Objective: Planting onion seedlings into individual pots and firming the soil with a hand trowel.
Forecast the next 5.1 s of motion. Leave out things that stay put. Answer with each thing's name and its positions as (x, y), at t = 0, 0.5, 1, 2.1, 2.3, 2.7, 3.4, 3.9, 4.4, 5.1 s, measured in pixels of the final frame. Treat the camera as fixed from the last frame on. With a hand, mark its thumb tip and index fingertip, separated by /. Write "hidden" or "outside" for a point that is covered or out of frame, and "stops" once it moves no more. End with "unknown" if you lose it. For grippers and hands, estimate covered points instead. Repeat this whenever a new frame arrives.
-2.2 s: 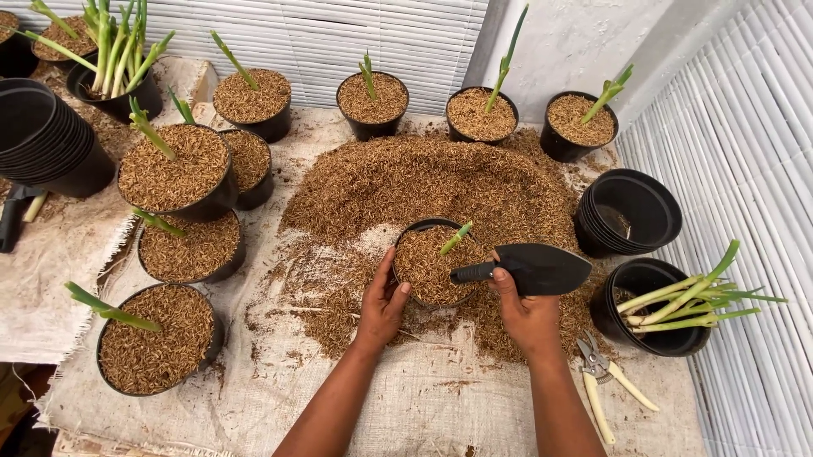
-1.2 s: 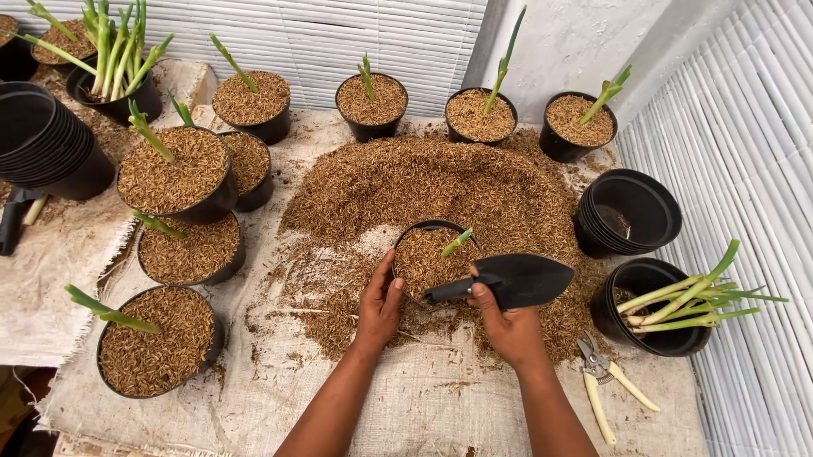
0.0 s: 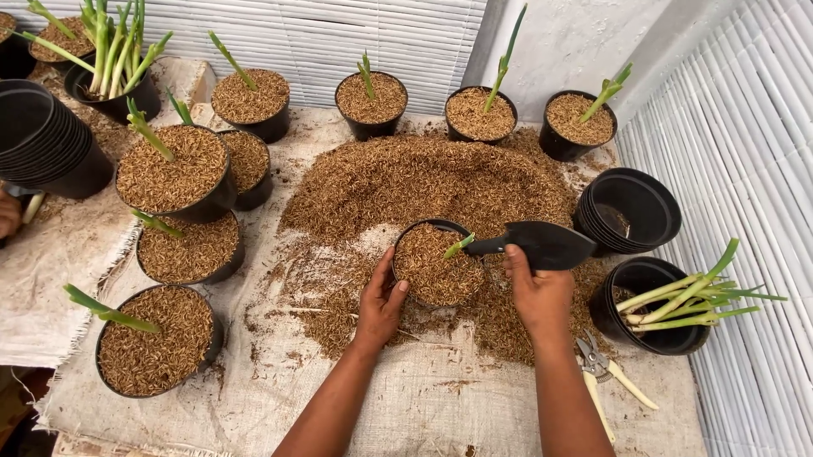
black hand trowel: (532, 244) (546, 252) (532, 256) (499, 265) (517, 271) (523, 268) (507, 262) (553, 238) (554, 239) (514, 296)
left hand: (403, 290)/(391, 255) (401, 290)/(389, 256) (401, 290)/(389, 258) (400, 289)/(392, 255) (394, 278)/(393, 250) (417, 290)/(391, 247) (406, 295)/(388, 262) (427, 305)/(391, 252) stops
right hand: (505, 246)/(501, 263) (528, 260)/(522, 283) (510, 255)/(500, 277) (481, 279)/(477, 297) (496, 283)/(491, 301) (493, 282)/(498, 300) (511, 263)/(519, 273) (547, 285)/(567, 246) (536, 287)/(564, 255) (540, 335)/(526, 309)

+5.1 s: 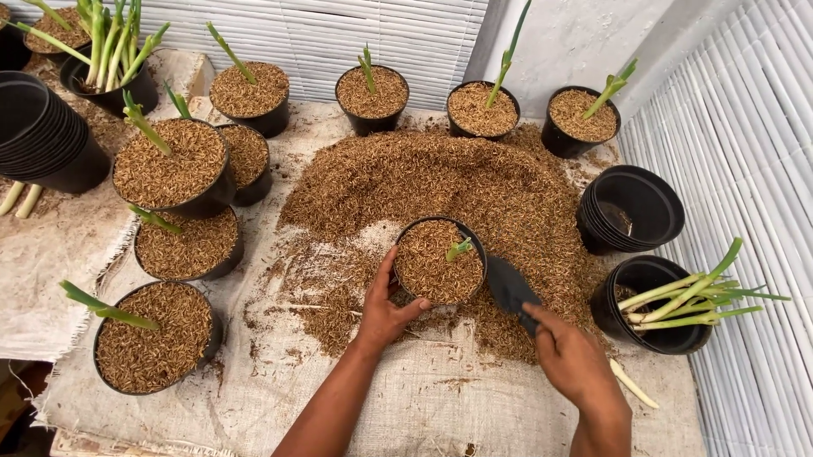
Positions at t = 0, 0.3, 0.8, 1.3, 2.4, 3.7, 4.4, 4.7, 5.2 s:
black hand trowel: (516, 294) (527, 307) (513, 262) (560, 240) (523, 236) (509, 267) (507, 262) (529, 224) (529, 262)
left hand: (431, 301)/(393, 246) (431, 300)/(394, 246) (426, 304)/(391, 250) (427, 302)/(391, 248) (426, 303)/(391, 249) (411, 291)/(391, 249) (420, 290)/(391, 244) (406, 285)/(391, 247) (420, 296)/(390, 248)
right hand: (543, 334)/(528, 308) (547, 346)/(539, 321) (518, 283)/(521, 267) (550, 274)/(572, 238) (519, 277)/(538, 248) (523, 297)/(527, 280) (526, 301)/(542, 261) (532, 268)/(536, 254) (507, 275)/(502, 270)

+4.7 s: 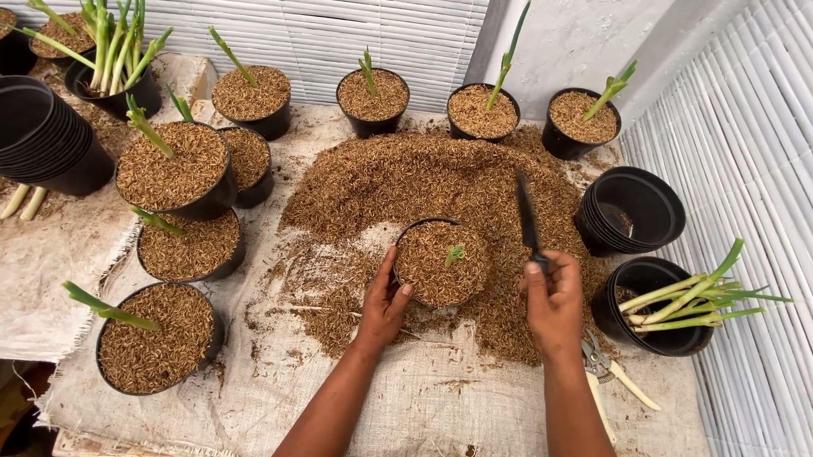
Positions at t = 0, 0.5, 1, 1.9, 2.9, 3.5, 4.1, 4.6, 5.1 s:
black hand trowel: (528, 225) (528, 262) (524, 251) (551, 265) (535, 273) (542, 260) (517, 257) (560, 217) (511, 246)
left hand: (406, 286)/(391, 248) (420, 297)/(390, 249) (416, 297)/(391, 250) (404, 284)/(382, 246) (416, 294)/(388, 249) (415, 293)/(389, 251) (409, 294)/(388, 254) (420, 296)/(387, 248) (409, 291)/(387, 250)
right hand: (532, 269)/(536, 254) (507, 276)/(502, 270) (509, 253)/(503, 250) (532, 277)/(528, 272) (515, 287)/(513, 278) (522, 258)/(517, 269) (506, 271)/(501, 292) (514, 247)/(517, 242) (517, 287)/(525, 255)

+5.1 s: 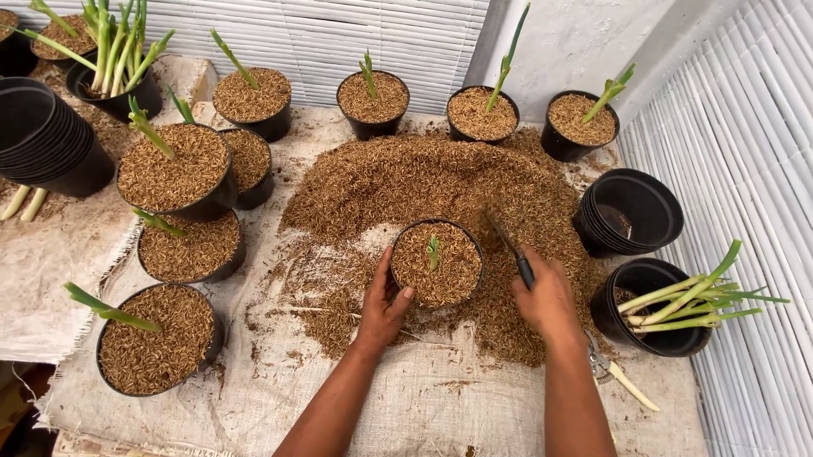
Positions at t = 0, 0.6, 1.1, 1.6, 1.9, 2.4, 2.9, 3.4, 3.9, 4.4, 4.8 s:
black hand trowel: (511, 246) (513, 304) (495, 258) (510, 266) (501, 255) (489, 262) (484, 272) (490, 264) (528, 236) (542, 270) (512, 288)
right hand: (516, 286)/(524, 255) (535, 332)/(530, 326) (501, 288)/(504, 283) (534, 305)/(534, 289) (522, 297)/(526, 274) (517, 297)/(511, 279) (520, 302)/(512, 282) (522, 297)/(516, 278) (537, 280)/(551, 255) (562, 304)/(566, 283) (536, 319)/(531, 301)

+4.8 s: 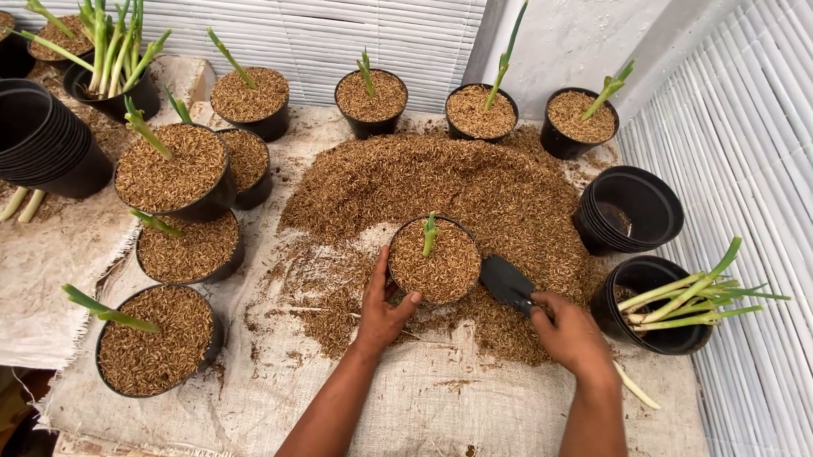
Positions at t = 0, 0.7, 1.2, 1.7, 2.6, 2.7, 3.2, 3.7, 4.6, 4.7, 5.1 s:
black hand trowel: (512, 288) (510, 253) (505, 258) (503, 250) (497, 262) (496, 262) (520, 236) (512, 253) (504, 253) (510, 255) (506, 262)
left hand: (419, 292)/(383, 245) (409, 289)/(384, 247) (392, 280)/(385, 250) (395, 283)/(392, 256) (396, 280)/(389, 252) (413, 291)/(387, 250) (408, 287)/(386, 247) (397, 280)/(386, 248) (407, 289)/(383, 252) (403, 287)/(383, 252) (392, 276)/(384, 245)
right hand: (536, 320)/(531, 301) (530, 287)/(529, 270) (542, 305)/(537, 282) (533, 295)/(528, 272) (533, 301)/(525, 282) (535, 300)/(525, 283) (542, 288)/(544, 266) (533, 291)/(540, 268) (517, 284)/(523, 272) (526, 286)/(528, 275) (538, 299)/(533, 282)

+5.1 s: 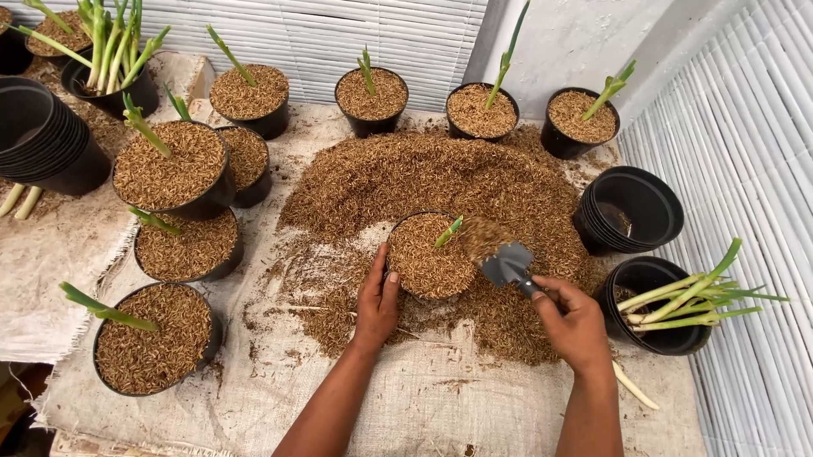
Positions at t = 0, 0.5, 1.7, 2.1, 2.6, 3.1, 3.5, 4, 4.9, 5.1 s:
black hand trowel: (506, 261) (519, 229) (486, 289) (502, 275) (512, 240) (517, 293) (500, 258) (507, 246) (473, 251) (468, 252)
left hand: (392, 275)/(384, 244) (408, 285)/(384, 246) (399, 279)/(379, 249) (402, 279)/(387, 247) (405, 281)/(374, 241) (413, 290)/(383, 244) (397, 288)/(382, 256) (405, 291)/(381, 252) (417, 294)/(387, 250) (416, 292)/(385, 248)
right hand: (538, 299)/(533, 281) (538, 280)/(539, 259) (532, 319)/(521, 299) (544, 311)/(535, 290) (522, 283)/(530, 262) (544, 324)/(541, 315) (521, 294)/(520, 281) (532, 293)/(533, 270) (505, 298)/(497, 281) (505, 299)/(495, 282)

